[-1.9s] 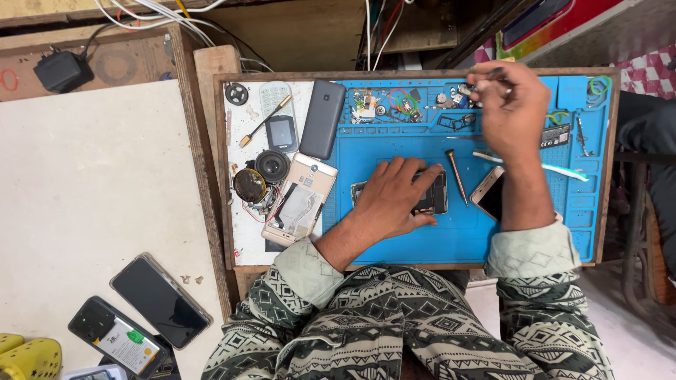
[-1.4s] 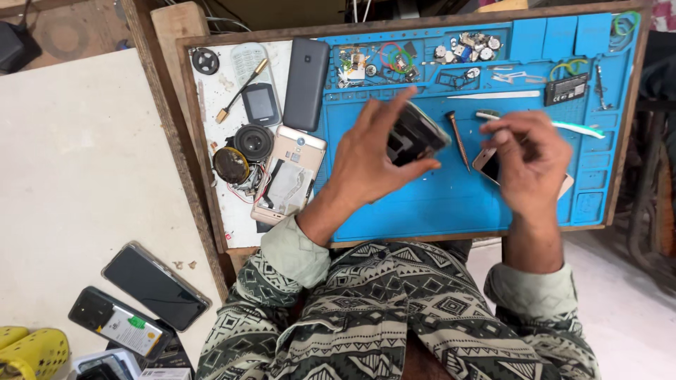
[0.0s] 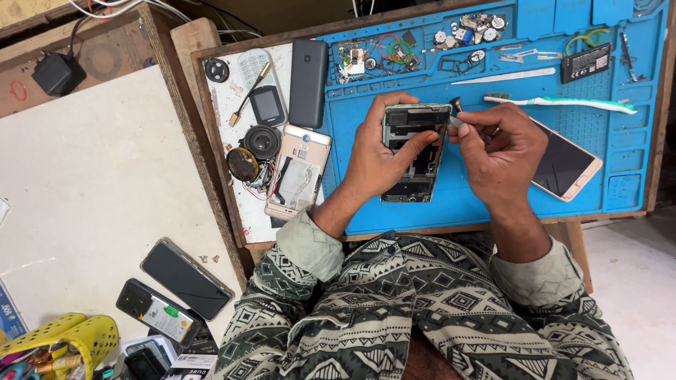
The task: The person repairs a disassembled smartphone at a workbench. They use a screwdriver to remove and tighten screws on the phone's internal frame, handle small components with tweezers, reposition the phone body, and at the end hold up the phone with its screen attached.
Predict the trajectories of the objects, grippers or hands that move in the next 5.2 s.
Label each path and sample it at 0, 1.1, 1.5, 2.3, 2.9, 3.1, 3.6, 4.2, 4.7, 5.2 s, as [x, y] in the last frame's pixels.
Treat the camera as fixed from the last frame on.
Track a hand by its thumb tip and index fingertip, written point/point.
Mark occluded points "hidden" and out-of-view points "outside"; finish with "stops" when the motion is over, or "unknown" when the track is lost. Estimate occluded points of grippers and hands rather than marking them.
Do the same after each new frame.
disassembled smartphone with mint-green frame: [414, 153] [414, 160] [415, 160] [414, 163] [414, 166] [417, 164] [410, 169] [408, 164] [404, 164] [410, 165]
black phone speaker module: [415, 118] [416, 135] [419, 135] [405, 141] [452, 127] [449, 127] [447, 126] [438, 116] [437, 116] [441, 129]
small metal pry tool: [459, 123] [458, 122] [471, 133] [482, 157] [487, 150] [489, 148] [494, 142] [500, 135] [504, 130] [491, 121]
left hand: [434, 137]/[414, 104] [423, 136]/[423, 98] [423, 138]/[425, 100] [431, 144]/[428, 104] [432, 135]/[439, 112] [432, 141]/[440, 120] [436, 134]/[434, 133] [425, 123]/[424, 124] [424, 122]/[423, 125] [435, 134]/[432, 130]
right hand: [463, 121]/[463, 118] [467, 120]/[469, 115] [460, 139]/[462, 131] [458, 139]/[470, 135] [504, 117]/[495, 134] [507, 116]/[495, 134] [515, 118]/[486, 131] [535, 112]/[492, 128] [537, 113]/[500, 126] [484, 126]/[496, 133]

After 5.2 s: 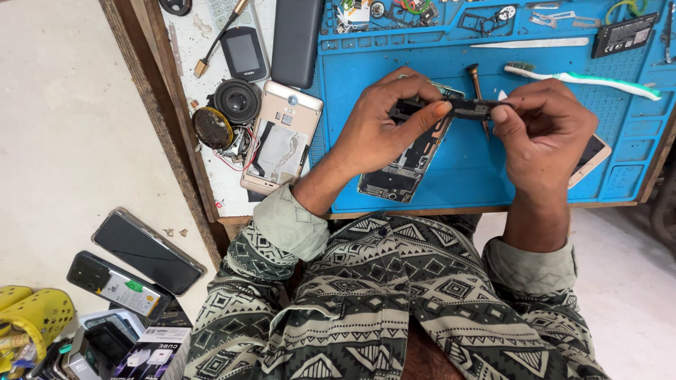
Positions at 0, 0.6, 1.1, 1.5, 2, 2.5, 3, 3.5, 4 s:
disassembled smartphone with mint-green frame: [412, 146] [421, 134] [415, 161] [453, 52] [387, 75] [388, 76] [389, 70] [388, 70] [395, 68]
black phone speaker module: [456, 109] [476, 118] [472, 117] stops
small metal pry tool: [505, 99] [518, 124] hidden hidden hidden hidden hidden hidden hidden
left hand: [446, 112]/[441, 106] [436, 118]/[421, 33] [442, 160]/[455, 57] [359, 102]/outside [311, 59]/[387, 24] [320, 48]/[391, 26] [316, 39]/[392, 23] [321, 39]/[397, 24] [326, 40]/outside
right hand: [498, 105]/[507, 113] [497, 104]/[513, 111] [476, 128]/[477, 133] [538, 93]/[510, 91] [405, 152]/[405, 141] [403, 156]/[406, 147] [404, 152]/[406, 143] [401, 154]/[404, 145] [399, 156]/[405, 144]

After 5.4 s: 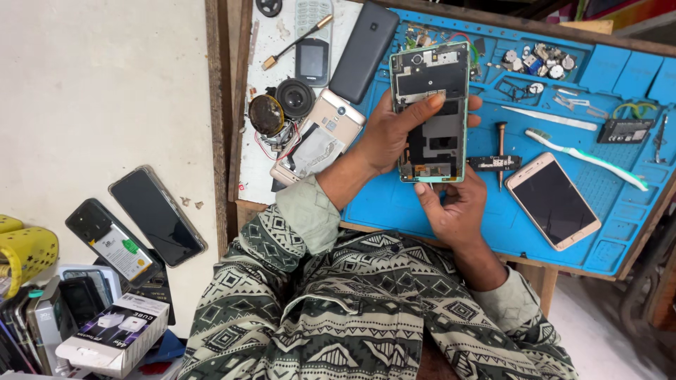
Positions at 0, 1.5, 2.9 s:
disassembled smartphone with mint-green frame: [431, 113] [424, 104] [491, 93]
left hand: [438, 99]/[463, 87] [409, 84]/[453, 82] [467, 117]/[424, 49]
right hand: [417, 183]/[421, 170] [430, 174]/[445, 167] [499, 164]/[494, 154]

